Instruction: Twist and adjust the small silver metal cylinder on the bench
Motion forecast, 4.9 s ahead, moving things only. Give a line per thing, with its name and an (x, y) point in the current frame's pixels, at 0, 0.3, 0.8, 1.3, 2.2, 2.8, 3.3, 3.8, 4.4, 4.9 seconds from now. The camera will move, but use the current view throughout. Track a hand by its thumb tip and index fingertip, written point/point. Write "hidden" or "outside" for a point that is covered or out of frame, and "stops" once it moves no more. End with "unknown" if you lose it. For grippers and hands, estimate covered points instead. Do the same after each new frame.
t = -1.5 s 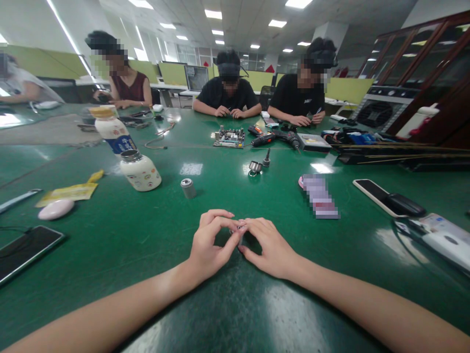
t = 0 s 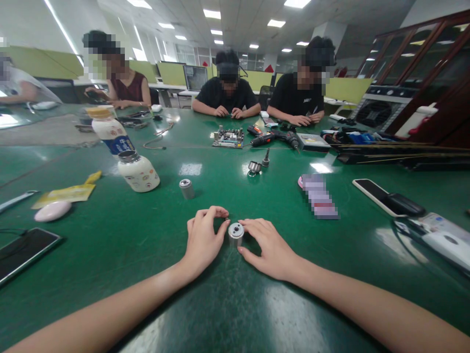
left hand: (227, 221)/(227, 216) (229, 217)/(227, 218) (234, 230)/(236, 232) (234, 229)/(236, 230) (234, 230)/(237, 232) (229, 219)/(229, 217) (229, 224)/(234, 213) (228, 222)/(232, 222) (232, 227)/(234, 223) (231, 226)/(235, 224)

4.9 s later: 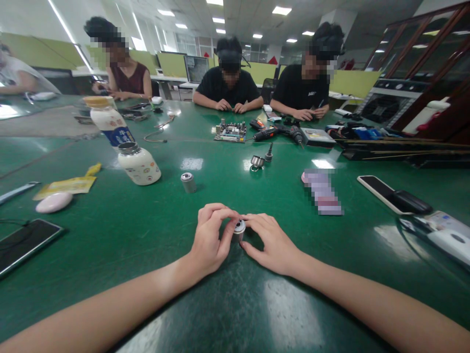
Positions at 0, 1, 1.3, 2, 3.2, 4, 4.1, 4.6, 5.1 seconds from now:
left hand: (233, 221)/(237, 219) (237, 226)/(241, 222) (237, 226)/(240, 221) (237, 226)/(242, 227) (237, 223)/(236, 221) (219, 221)/(229, 196) (221, 213)/(228, 196) (222, 210)/(233, 208) (231, 225)/(247, 222)

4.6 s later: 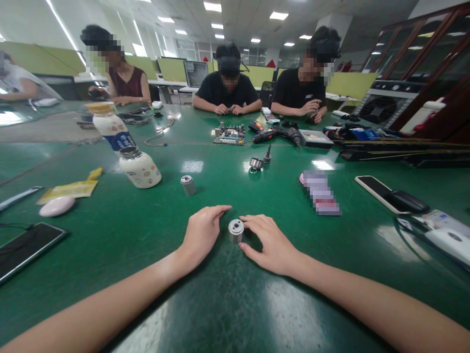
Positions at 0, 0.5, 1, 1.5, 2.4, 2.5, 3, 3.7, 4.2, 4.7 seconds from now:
small silver metal cylinder: (236, 230) (237, 231) (237, 232) (237, 232) (237, 232) (237, 233) (236, 231) (236, 231) (239, 225) (234, 216)
left hand: (221, 211)/(232, 210) (230, 226)/(245, 223) (234, 225)/(243, 221) (235, 226)/(238, 224) (236, 229)/(242, 227) (236, 228)/(241, 226) (235, 228)/(240, 221) (238, 226)/(239, 227) (242, 221)/(245, 220) (225, 202)/(226, 200)
right hand: (243, 246)/(238, 231) (243, 245)/(237, 228) (243, 246)/(237, 230) (243, 245)/(238, 231) (245, 245)/(238, 230) (244, 246)/(238, 230) (244, 246)/(237, 231) (246, 246)/(240, 231) (243, 256)/(229, 237) (242, 257)/(231, 230)

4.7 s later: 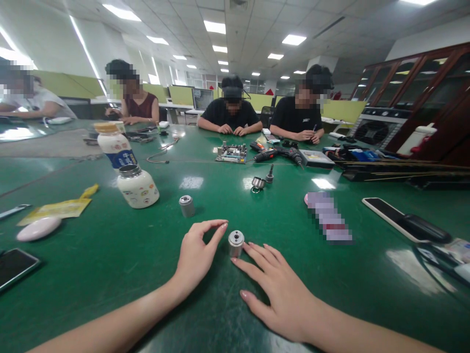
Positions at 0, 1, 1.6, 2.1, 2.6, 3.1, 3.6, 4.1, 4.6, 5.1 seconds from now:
small silver metal cylinder: (236, 243) (237, 245) (241, 251) stops
left hand: (226, 227)/(228, 224) (235, 238)/(241, 231) (242, 245)/(250, 239) (235, 238)/(239, 233) (232, 243)/(234, 237) (232, 240)/(235, 239) (238, 249)/(247, 247) (239, 249)/(246, 243) (239, 256)/(254, 243) (245, 262)/(242, 238)

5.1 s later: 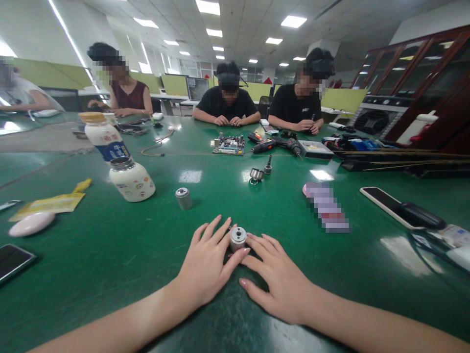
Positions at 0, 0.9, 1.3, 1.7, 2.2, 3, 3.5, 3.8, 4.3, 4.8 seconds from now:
left hand: (243, 252)/(240, 229) (239, 252)/(251, 233) (238, 253)/(252, 233) (238, 252)/(252, 227) (242, 253)/(238, 230) (243, 258)/(252, 227) (246, 246)/(257, 232) (245, 240)/(253, 228) (242, 244)/(251, 226) (241, 236)/(248, 222)

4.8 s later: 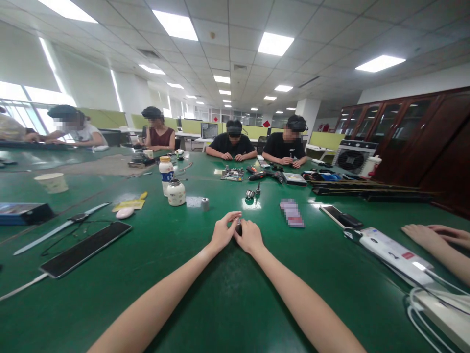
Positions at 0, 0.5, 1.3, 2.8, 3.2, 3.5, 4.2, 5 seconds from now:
left hand: (237, 219)/(241, 213) (236, 218)/(239, 214) (236, 219)/(238, 214) (233, 213)/(234, 213) (234, 214)/(234, 215) (235, 217)/(235, 217) (234, 216)/(233, 217) (226, 218)/(225, 219)

